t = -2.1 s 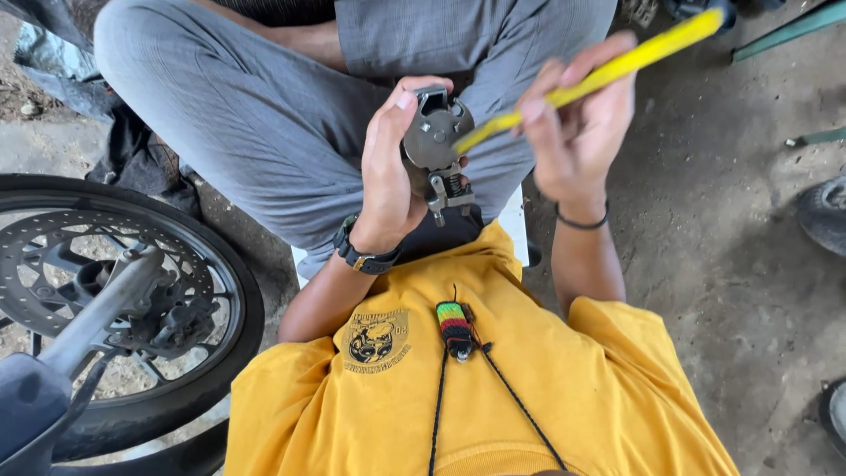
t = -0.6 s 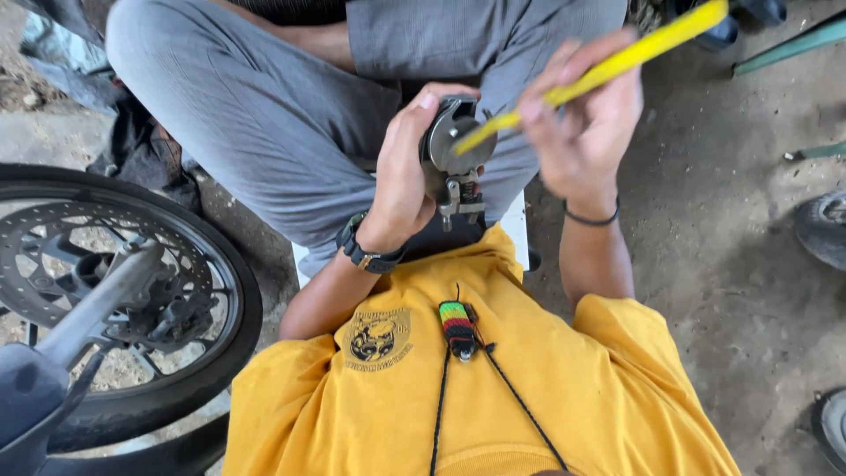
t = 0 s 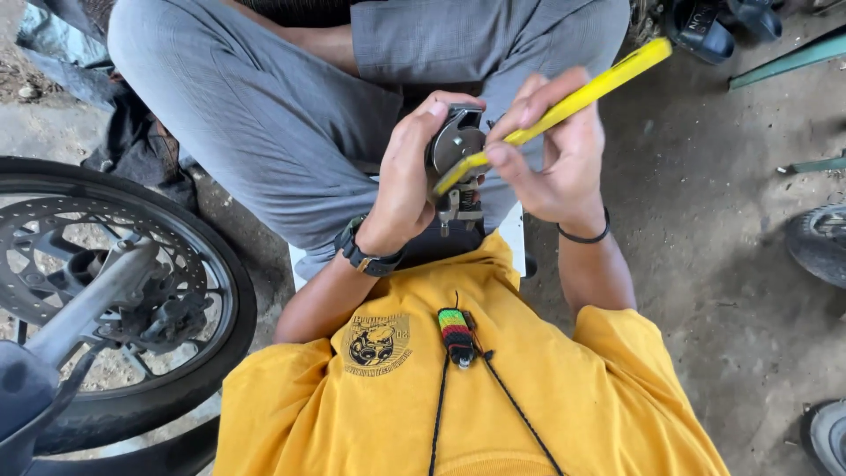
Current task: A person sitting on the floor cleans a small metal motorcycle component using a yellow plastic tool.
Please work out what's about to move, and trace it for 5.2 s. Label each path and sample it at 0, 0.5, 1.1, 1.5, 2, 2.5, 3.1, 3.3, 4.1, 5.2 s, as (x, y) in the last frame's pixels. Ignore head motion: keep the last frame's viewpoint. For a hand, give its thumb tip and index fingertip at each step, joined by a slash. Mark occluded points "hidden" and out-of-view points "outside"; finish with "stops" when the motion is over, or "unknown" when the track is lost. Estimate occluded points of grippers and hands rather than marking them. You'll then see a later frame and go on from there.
gray metal motorcycle component: (457, 164) (465, 169) (465, 175) (469, 175) (472, 186) (477, 194) (487, 182) (482, 187) (474, 193) (473, 189)
yellow plastic brush: (551, 116) (546, 74) (540, 80) (545, 66) (554, 70) (559, 100) (607, 57) (598, 66) (568, 91) (570, 82)
left hand: (435, 106)/(479, 107) (443, 111)/(488, 117) (440, 108)/(491, 114) (446, 116)/(496, 120) (456, 117)/(499, 118) (477, 115)/(505, 127) (479, 126)/(514, 130) (475, 128)/(502, 137) (468, 127)/(500, 133) (466, 129)/(496, 137)
right hand: (496, 129)/(539, 96) (490, 112)/(534, 71) (486, 106)/(524, 66) (488, 106)/(527, 64) (496, 116)/(528, 74) (517, 128)/(538, 97) (532, 115)/(562, 76) (524, 127)/(545, 88) (514, 130)/(537, 92) (511, 131)/(530, 98)

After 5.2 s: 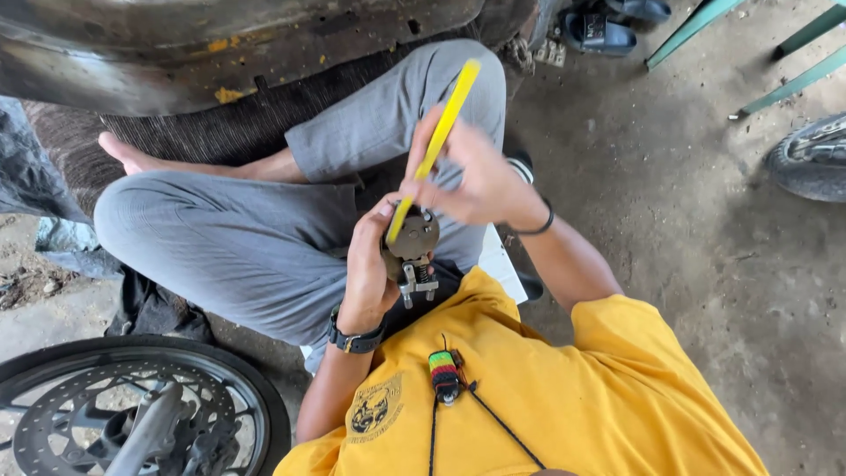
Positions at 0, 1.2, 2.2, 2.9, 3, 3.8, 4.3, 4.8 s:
gray metal motorcycle component: (411, 249) (407, 252) (410, 250) (410, 254) (410, 257) (408, 253) (402, 243) (389, 234)
yellow plastic brush: (432, 152) (432, 152) (433, 157) (438, 151) (422, 179) (431, 157) (429, 135) (426, 150)
left hand: (386, 206)/(416, 202) (387, 204)/(414, 196) (383, 208)/(411, 200) (383, 211)/(413, 206) (383, 211)/(412, 208) (383, 210)/(416, 203) (375, 205)/(407, 193) (359, 202)/(396, 186)
right hand: (403, 202)/(409, 173) (409, 179)/(417, 156) (403, 209)/(411, 178) (404, 203)/(415, 172) (403, 205)/(412, 178) (404, 200)/(412, 172) (396, 184)/(411, 153) (390, 197)/(402, 166)

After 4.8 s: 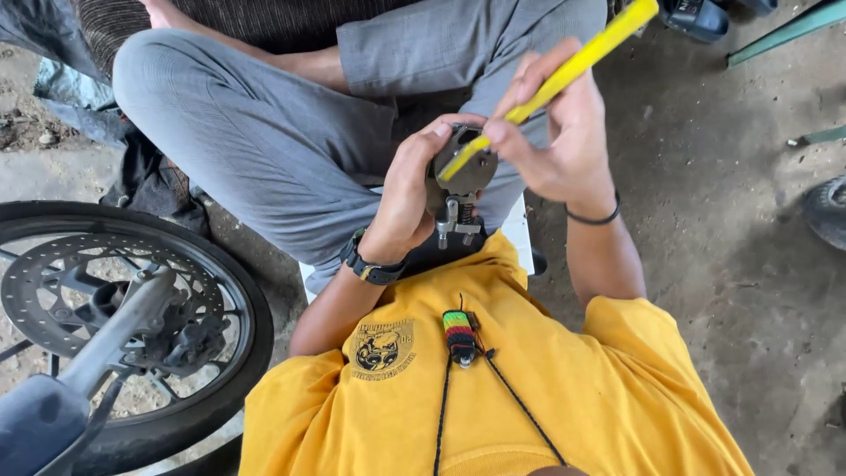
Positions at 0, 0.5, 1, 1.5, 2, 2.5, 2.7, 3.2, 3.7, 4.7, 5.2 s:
gray metal motorcycle component: (460, 178) (454, 179) (451, 183) (450, 173) (436, 122) (478, 135) (471, 145) (460, 154) (454, 145) (463, 150) (462, 154)
yellow plastic brush: (546, 93) (562, 88) (541, 97) (575, 80) (539, 123) (574, 59) (548, 37) (491, 53) (547, 138) (557, 146) (566, 146)
left hand: (440, 134)/(482, 127) (434, 134)/(476, 128) (433, 131)/(471, 124) (419, 129)/(470, 115) (396, 117)/(395, 84) (410, 135)/(442, 85) (409, 134)/(448, 118) (418, 142)/(456, 101) (417, 143)/(441, 109) (417, 130)/(468, 114) (416, 139)/(468, 114)
right hand: (482, 138)/(512, 104) (492, 133)/(524, 97) (481, 135)/(515, 103) (529, 96)/(564, 70) (529, 118)/(543, 105) (567, 50)/(579, 44) (531, 36)/(544, 19) (486, 51)/(502, 30) (508, 143)/(538, 125) (519, 146)/(541, 136) (525, 146)/(551, 136)

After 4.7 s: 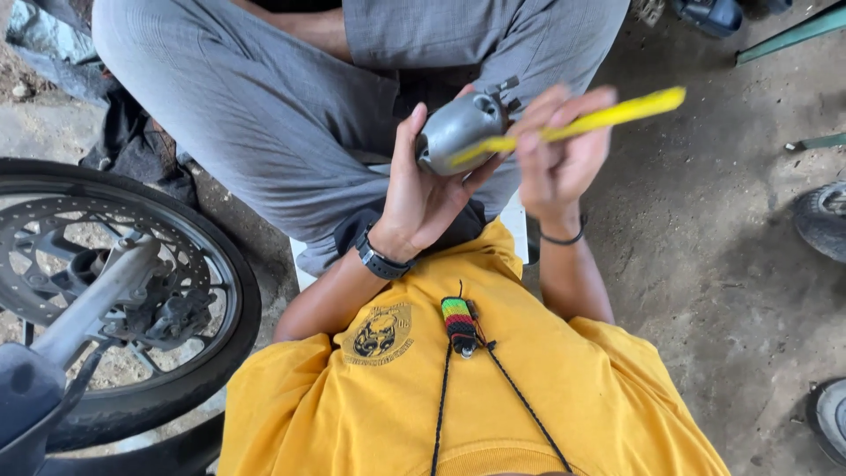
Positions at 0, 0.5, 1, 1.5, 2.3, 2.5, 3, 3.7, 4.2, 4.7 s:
gray metal motorcycle component: (463, 130) (462, 134) (460, 130) (456, 127) (457, 132) (455, 134) (455, 134) (450, 126) (431, 118) (421, 114)
yellow plastic brush: (566, 130) (575, 131) (592, 125) (590, 132) (598, 107) (560, 138) (556, 127) (550, 139) (506, 172) (488, 164)
left hand: (415, 103)/(470, 90) (414, 114)/(471, 91) (413, 119)/(470, 95) (410, 117)/(459, 81) (411, 121)/(466, 90) (410, 122)/(466, 89) (408, 121)/(469, 103) (406, 124)/(449, 78) (393, 122)/(423, 73) (376, 109)/(415, 67)
right hand: (526, 127)/(549, 118) (531, 127)/(560, 118) (541, 127)/(569, 117) (527, 138)/(564, 128) (553, 106)/(581, 100) (531, 124)/(561, 120) (526, 114)/(554, 106) (514, 138)/(535, 130) (540, 209)/(492, 149) (507, 219)/(495, 179)

